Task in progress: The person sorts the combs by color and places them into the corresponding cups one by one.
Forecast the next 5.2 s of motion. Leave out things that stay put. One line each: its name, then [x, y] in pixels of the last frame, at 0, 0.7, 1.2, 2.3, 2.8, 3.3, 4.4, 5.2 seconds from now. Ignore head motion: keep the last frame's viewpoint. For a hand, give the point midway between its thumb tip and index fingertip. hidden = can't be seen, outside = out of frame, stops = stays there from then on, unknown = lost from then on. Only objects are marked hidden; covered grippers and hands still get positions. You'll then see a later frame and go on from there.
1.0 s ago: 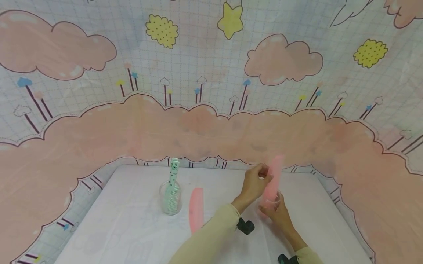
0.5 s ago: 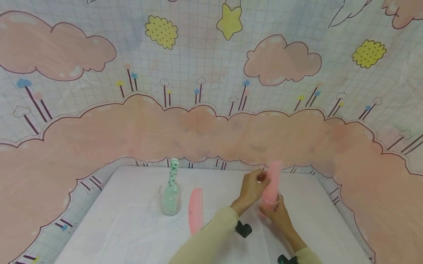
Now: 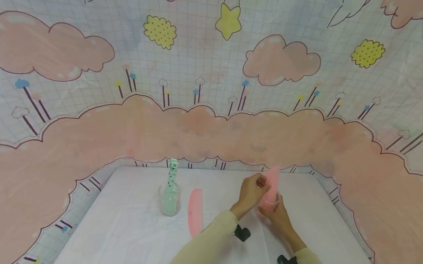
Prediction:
left hand: [264, 183] [263, 187] [263, 187] [237, 184] [223, 187] [209, 192] [193, 202] [197, 205]

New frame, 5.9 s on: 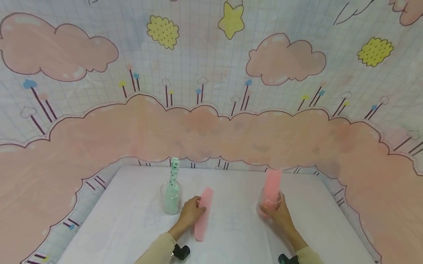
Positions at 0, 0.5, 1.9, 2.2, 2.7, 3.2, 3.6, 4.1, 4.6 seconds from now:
pink comb: [204, 213] [203, 209] [205, 195] [210, 191] [224, 186] [239, 177] [251, 176] [263, 175] [270, 177]
left hand: [199, 203] [199, 199] [199, 187] [204, 184] [218, 181] [232, 174] [243, 172] [254, 169] [261, 170]

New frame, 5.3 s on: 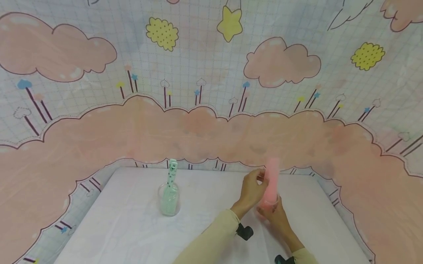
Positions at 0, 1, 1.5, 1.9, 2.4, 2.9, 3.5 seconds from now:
left hand: [263, 176] [264, 182] [264, 185] [261, 184] [243, 182] [229, 184] [217, 187]

